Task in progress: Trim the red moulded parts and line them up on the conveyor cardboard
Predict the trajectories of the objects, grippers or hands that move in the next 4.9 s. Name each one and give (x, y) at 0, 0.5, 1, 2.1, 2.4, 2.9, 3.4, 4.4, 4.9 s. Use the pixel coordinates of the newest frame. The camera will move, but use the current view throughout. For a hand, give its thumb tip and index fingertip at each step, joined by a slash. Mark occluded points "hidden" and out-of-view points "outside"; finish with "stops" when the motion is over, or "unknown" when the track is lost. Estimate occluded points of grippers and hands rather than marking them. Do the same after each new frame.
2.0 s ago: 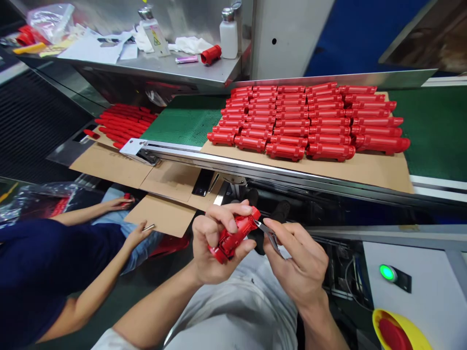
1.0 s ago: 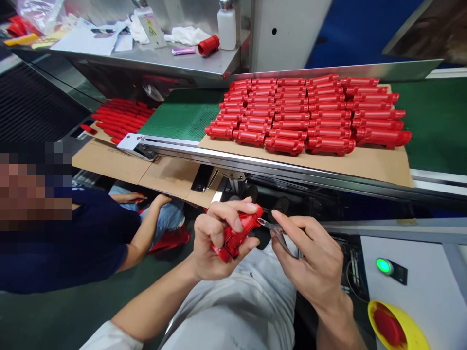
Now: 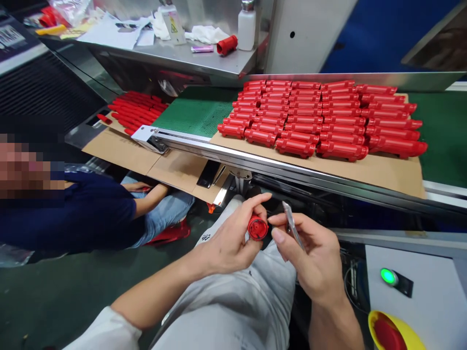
red moulded plastic part: (257, 228) (258, 231) (263, 228) (263, 234) (261, 236) (261, 237) (260, 240) (256, 240) (257, 242)
metal cutting nippers: (293, 227) (279, 224) (282, 233) (287, 236) (284, 235) (280, 232) (277, 230) (285, 239) (276, 235)
left hand: (261, 237)/(271, 196) (253, 229)/(271, 196) (262, 228)/(275, 194) (270, 243)/(280, 212) (270, 245)/(277, 215) (265, 244)/(274, 212) (264, 248)/(273, 213) (259, 250)/(273, 215) (261, 252)/(274, 217)
right hand: (273, 230)/(269, 222) (261, 224)/(260, 225) (269, 229)/(271, 224) (288, 233)/(282, 214) (285, 235)/(280, 213) (286, 232)/(280, 213) (289, 230)/(281, 214) (287, 233)/(280, 215) (285, 232)/(280, 215)

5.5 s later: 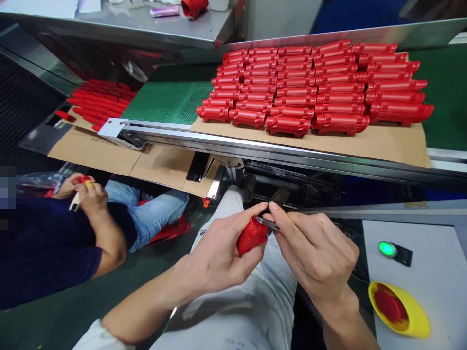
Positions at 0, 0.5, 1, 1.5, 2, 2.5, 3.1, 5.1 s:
metal cutting nippers: (271, 226) (282, 227) (283, 236) (279, 233) (286, 234) (285, 239) (286, 239) hidden
left hand: (256, 244)/(267, 204) (256, 246)/(271, 207) (257, 249)/(275, 207) (255, 246)/(273, 208) (254, 248)/(272, 210) (255, 249)/(274, 207) (256, 250)/(271, 209) (194, 70)/(200, 79)
right hand: (281, 221)/(274, 207) (281, 224)/(277, 207) (282, 228)/(273, 208) (279, 229)/(270, 210) (280, 230)/(275, 212) (277, 232)/(269, 214) (273, 234)/(266, 222) unknown

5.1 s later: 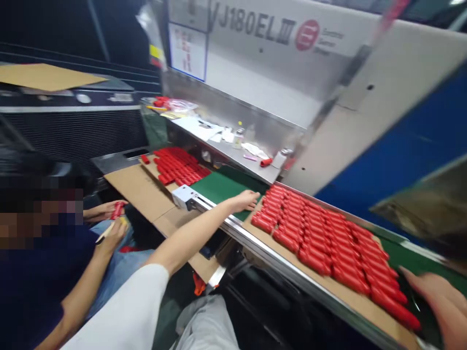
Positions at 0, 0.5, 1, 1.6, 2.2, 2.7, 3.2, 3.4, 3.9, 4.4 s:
cardboard sheet with rows of red parts: (321, 248) (321, 248) (317, 238) (315, 239) (317, 238) (314, 244) (278, 234) (266, 228) (249, 228) (246, 228)
left hand: (259, 193)/(257, 195) (261, 195)/(260, 198) (262, 197)/(259, 199) (264, 199)/(262, 203) (263, 203)/(266, 203) (261, 206)/(260, 207) (232, 199)/(233, 200) (218, 198)/(221, 198) (197, 204)/(200, 203) (190, 208)/(195, 206)

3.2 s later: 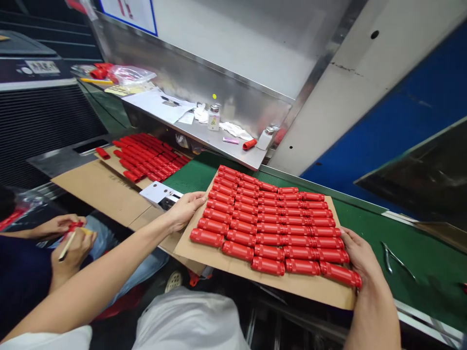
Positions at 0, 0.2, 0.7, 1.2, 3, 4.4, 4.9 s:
cardboard sheet with rows of red parts: (267, 230) (256, 227) (238, 230) (234, 232) (220, 237) (216, 236) (215, 236)
left hand: (212, 197)/(215, 196) (195, 199)/(201, 196) (169, 210)/(176, 205) (159, 217)/(169, 209) (123, 237)/(140, 226) (121, 242)/(137, 227) (121, 243)/(136, 229)
right hand: (336, 229)/(334, 226) (324, 225)/(322, 221) (301, 213)/(301, 213) (297, 210)/(296, 210) (278, 204)/(281, 201) (276, 202)/(276, 200) (276, 202)/(276, 200)

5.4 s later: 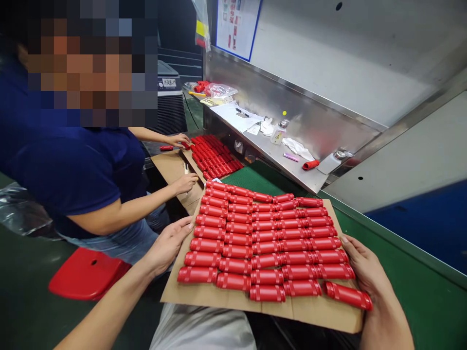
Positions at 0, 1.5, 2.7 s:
cardboard sheet with rows of red parts: (263, 247) (204, 197) (196, 143)
left hand: (198, 224)/(204, 215) (143, 179)/(152, 174) (174, 120)/(175, 123)
right hand: (338, 237)/(335, 235) (269, 183)/(270, 185) (236, 151)/(237, 155)

